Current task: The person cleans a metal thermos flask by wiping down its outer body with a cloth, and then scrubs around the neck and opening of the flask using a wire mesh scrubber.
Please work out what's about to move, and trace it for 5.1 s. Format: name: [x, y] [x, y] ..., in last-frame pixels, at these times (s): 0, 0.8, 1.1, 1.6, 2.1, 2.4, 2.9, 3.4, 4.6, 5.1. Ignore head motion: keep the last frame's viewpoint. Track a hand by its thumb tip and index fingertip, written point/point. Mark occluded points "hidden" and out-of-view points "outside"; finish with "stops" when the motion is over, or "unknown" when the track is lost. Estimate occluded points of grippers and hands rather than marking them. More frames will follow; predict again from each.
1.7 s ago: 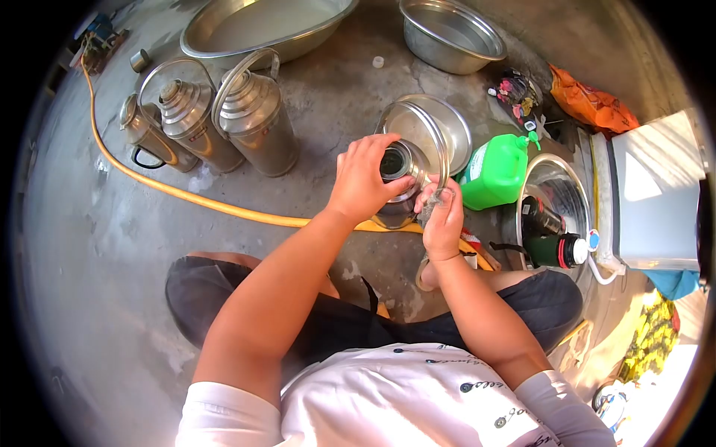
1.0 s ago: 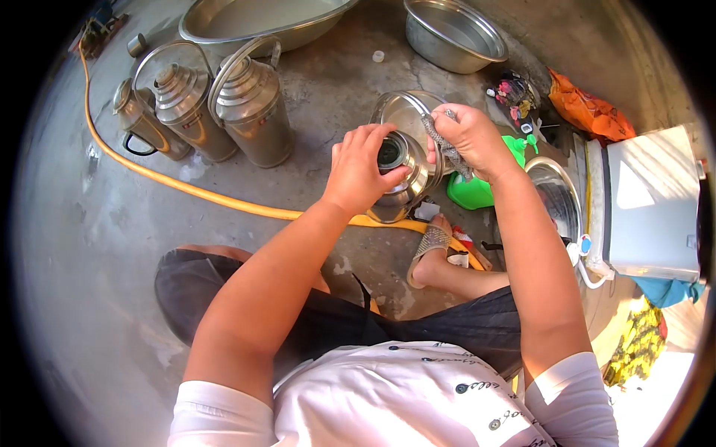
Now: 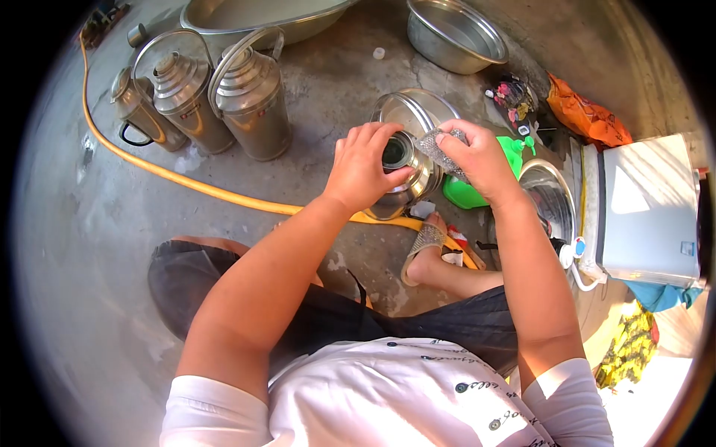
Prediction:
small steel thermos flask with black side handle: [399, 173] [400, 175] [398, 175] [396, 176] [402, 177] [399, 177] [399, 178] [404, 176] [393, 201] [392, 201]
silver wire mesh scrubbing cloth: [441, 150] [420, 205] [428, 197] [432, 167] [424, 207] [443, 159] [446, 171] [420, 211] hidden [423, 166]
left hand: [406, 168]/[400, 125] [406, 166]/[401, 123] [404, 164]/[397, 122] [407, 169]/[398, 126] [408, 167]/[404, 127] [405, 162]/[399, 120] [408, 168]/[403, 126] [409, 166]/[404, 124] [452, 242]/[464, 198] [453, 239]/[462, 199]
right hand: [439, 133]/[434, 137] [419, 200]/[417, 189] [427, 193]/[428, 181] [428, 159]/[429, 152] [426, 201]/[422, 193] [441, 151]/[442, 147] [442, 162]/[436, 157] [418, 205]/[420, 192] [402, 168]/[417, 165] [424, 168]/[426, 158]

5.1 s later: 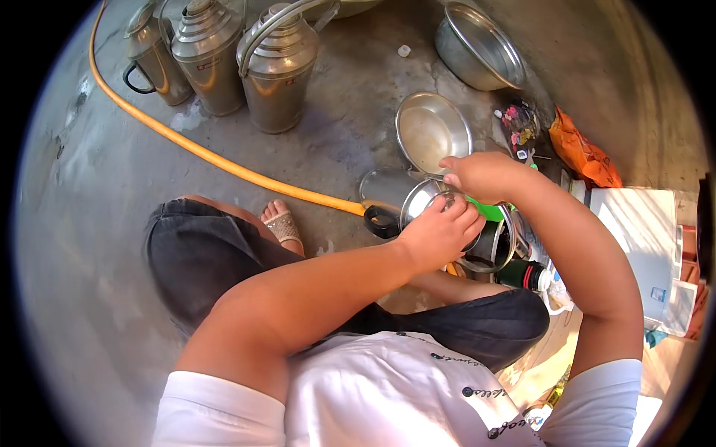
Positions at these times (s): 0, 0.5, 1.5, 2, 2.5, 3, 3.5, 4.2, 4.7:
small steel thermos flask with black side handle: [409, 201] [411, 206] [414, 219] [420, 218] stops
silver wire mesh scrubbing cloth: [446, 174] [410, 170] [396, 188] [391, 195] hidden hidden hidden [387, 193] [382, 193]
left hand: [461, 248]/[478, 213] [458, 256]/[482, 222] [459, 275]/[479, 260] [448, 290]/[465, 284] stops
right hand: [449, 176]/[449, 166] [398, 144]/[404, 139] [398, 231]/[393, 236] [397, 196]/[394, 195] [390, 209]/[382, 203] [389, 203]/[385, 191] [395, 204]/[388, 204] [392, 198]/[388, 187] [392, 204]/[380, 189]

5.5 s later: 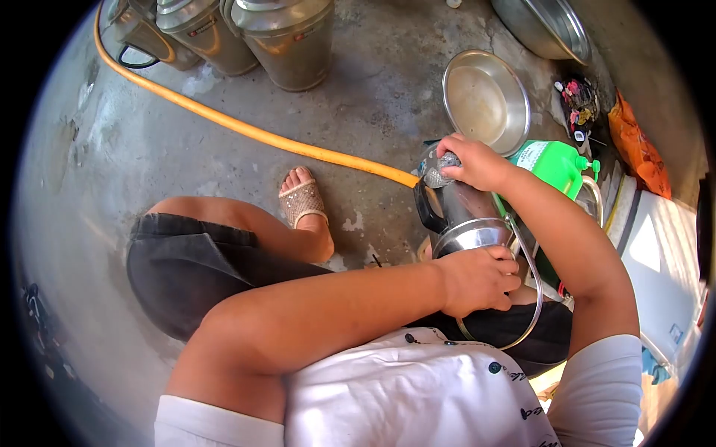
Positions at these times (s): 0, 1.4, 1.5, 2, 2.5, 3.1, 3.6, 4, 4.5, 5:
silver wire mesh scrubbing cloth: [441, 168] [480, 210] [496, 216] [501, 210] [504, 224] [524, 223] [475, 204] [440, 155] [432, 151] [479, 158]
right hand: [443, 166]/[436, 153] [503, 216]/[475, 221] [514, 221]/[486, 224] [520, 222]/[492, 225] [525, 227]/[499, 237] [544, 225]/[517, 233] [485, 222]/[462, 218] [438, 166]/[428, 167] [421, 156]/[425, 160] [480, 160]/[468, 163]

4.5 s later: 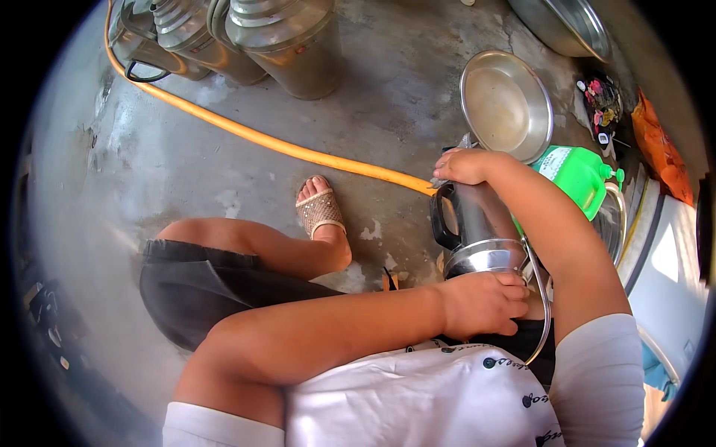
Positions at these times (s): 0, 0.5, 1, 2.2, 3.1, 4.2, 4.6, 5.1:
small steel thermos flask with black side handle: [478, 226] [482, 214] [476, 188] [539, 190] [629, 235] [612, 242] stops
silver wire mesh scrubbing cloth: [450, 160] [498, 168] hidden [629, 340] [665, 247] [647, 262] [653, 259] [607, 230]
large steel thermos flask with stopper: [289, 40] [289, 40] [289, 40] [289, 40] [289, 40] [289, 40] [289, 40] [311, 41]
left hand: [484, 327]/[502, 325] [486, 327]/[510, 324] [514, 251]/[550, 231] [481, 231]/[561, 165] [428, 172]/[465, 126] [425, 213]/[454, 179] [364, 38]/outside outside
right hand: [439, 166]/[443, 169] [499, 170]/[487, 172] [493, 223]/[488, 202] [685, 305]/[680, 285] [680, 253]/[681, 252] [657, 259]/[657, 257] [688, 269]/[691, 221] [646, 229]/[645, 199]

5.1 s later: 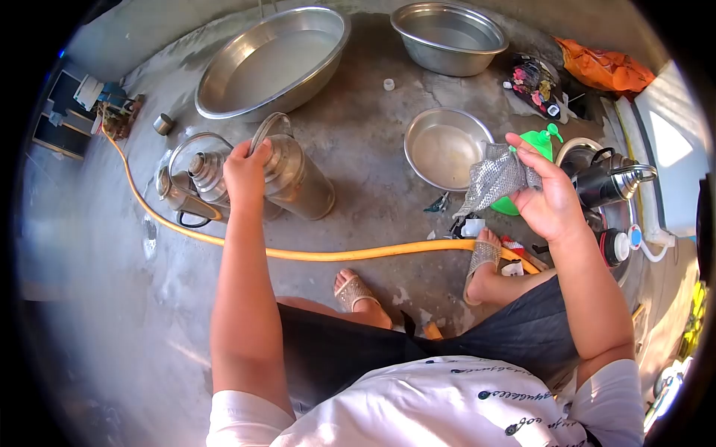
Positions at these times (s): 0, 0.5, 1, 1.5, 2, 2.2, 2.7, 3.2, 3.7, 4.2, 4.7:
silver wire mesh scrubbing cloth: [496, 177] [511, 181] [485, 214] [424, 135] [372, 149] [370, 144] [427, 140] [450, 162] [458, 149] [477, 121] [479, 93]
large steel thermos flask with stopper: [293, 179] [350, 178] [377, 188] [375, 187] [373, 188] [372, 186] [373, 183] [376, 170] [378, 170] [376, 175] [375, 180]
left hand: [263, 135]/[262, 146] [304, 124]/[305, 134] [303, 142]/[306, 141] [354, 164]/[332, 139] [382, 182]/[351, 141] [380, 181]/[348, 143] [382, 182]/[356, 146] [382, 179]/[367, 153] [381, 180]/[367, 153] [379, 172]/[364, 149] [377, 170]/[360, 148]
right hand: [524, 146]/[509, 131] [533, 154]/[519, 139] [498, 173]/[487, 166] [416, 134]/[418, 103] [361, 149]/[364, 140] [362, 148]/[362, 140] [426, 125]/[425, 128] [456, 163]/[456, 147] [452, 148]/[453, 147] [473, 92]/[472, 101] [464, 88]/[471, 89]

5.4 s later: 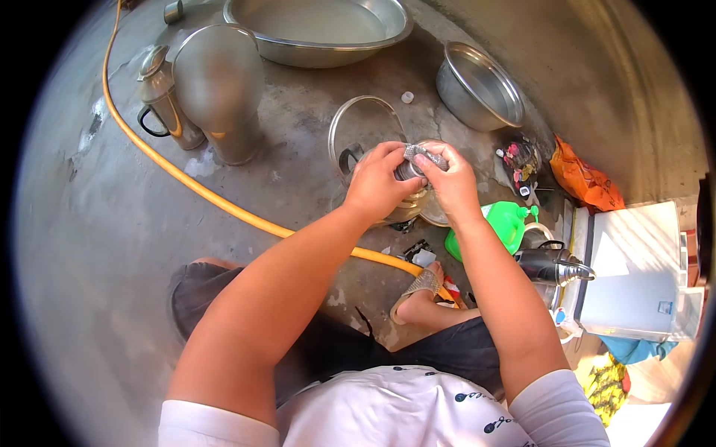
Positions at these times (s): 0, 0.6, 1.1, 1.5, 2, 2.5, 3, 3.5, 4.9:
silver wire mesh scrubbing cloth: [425, 158] [422, 153] [427, 157] [424, 161] [434, 167] [427, 168] [433, 162] [426, 172] [435, 164]
right hand: [417, 156]/[421, 150] [413, 153]/[421, 149] [416, 157]/[422, 154] [414, 160]/[420, 157] [419, 164]/[427, 159] [425, 165]/[430, 160] [425, 161]/[428, 158] [425, 168]/[427, 162] [435, 157]/[431, 157]

